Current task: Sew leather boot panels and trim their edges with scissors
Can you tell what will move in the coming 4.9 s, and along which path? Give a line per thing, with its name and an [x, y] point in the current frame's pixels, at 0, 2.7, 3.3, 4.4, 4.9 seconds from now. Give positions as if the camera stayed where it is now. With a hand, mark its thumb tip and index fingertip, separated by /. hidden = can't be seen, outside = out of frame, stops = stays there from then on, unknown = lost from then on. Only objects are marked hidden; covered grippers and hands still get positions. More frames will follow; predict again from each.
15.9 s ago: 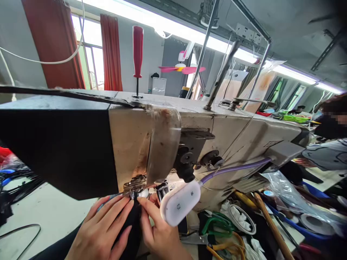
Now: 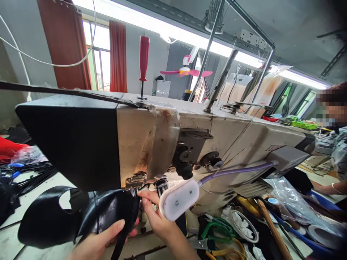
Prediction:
dark brown leather boot upper: [89, 214] outside outside outside outside
scissors with one green and one yellow handle: [206, 244] [206, 244] [206, 244] outside outside
left hand: [125, 217]/[134, 219] outside outside outside outside
right hand: [143, 202]/[138, 194] outside outside unknown

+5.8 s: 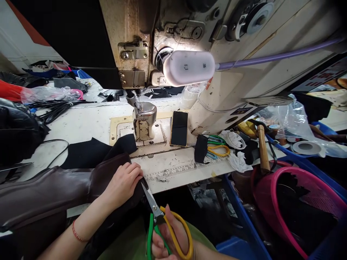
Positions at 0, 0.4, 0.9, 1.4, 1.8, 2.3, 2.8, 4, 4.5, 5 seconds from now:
dark brown leather boot upper: [65, 194] [69, 193] [70, 194] [69, 199] [72, 198] [72, 197] [73, 199] [57, 206] [63, 209] [101, 211]
scissors with one green and one yellow handle: [158, 215] [159, 214] [158, 213] [155, 207] [152, 205] [151, 212] [145, 208] [134, 189] [145, 157] [134, 154]
left hand: [140, 174]/[141, 178] [151, 180]/[141, 185] [146, 195]/[146, 204] [145, 207]/[146, 216] [141, 216]/[142, 227] [134, 187]/[135, 194] [135, 191]/[136, 196] [129, 200]/[125, 210] [128, 229]/[132, 228] [99, 220]/[115, 206]
right hand: [168, 202]/[162, 246] [167, 202]/[165, 244] [166, 204]/[164, 247] [163, 197]/[167, 238] [160, 196]/[164, 234] [159, 208]/[158, 249] [155, 204]/[147, 245] [148, 182]/[142, 214] [139, 173]/[147, 163] [134, 171]/[143, 162]

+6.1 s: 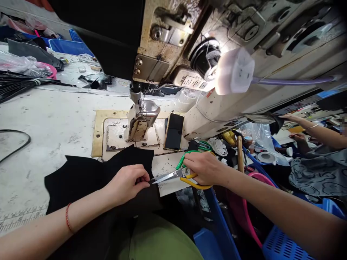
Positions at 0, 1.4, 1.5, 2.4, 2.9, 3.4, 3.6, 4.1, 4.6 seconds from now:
dark brown leather boot upper: [111, 220] [94, 231] [93, 232] [82, 238] [74, 240] [70, 246] [72, 249] [63, 255] outside
scissors with one green and one yellow handle: [183, 173] [171, 176] [170, 176] [152, 183] [145, 184] [146, 186] [143, 182] stops
left hand: [148, 183]/[146, 184] [151, 179]/[150, 183] [151, 179]/[149, 183] [148, 172]/[145, 176] [144, 163]/[142, 167] [136, 172]/[137, 167] [108, 205]/[114, 189] [105, 198]/[101, 197] [102, 195]/[96, 196]
right hand: [194, 169]/[191, 169] [177, 173]/[177, 173] [176, 173]/[176, 173] [159, 182]/[157, 175] [159, 178]/[153, 177] [161, 179]/[154, 178] [160, 176]/[153, 177] [155, 177]/[150, 176] [156, 174]/[148, 175]

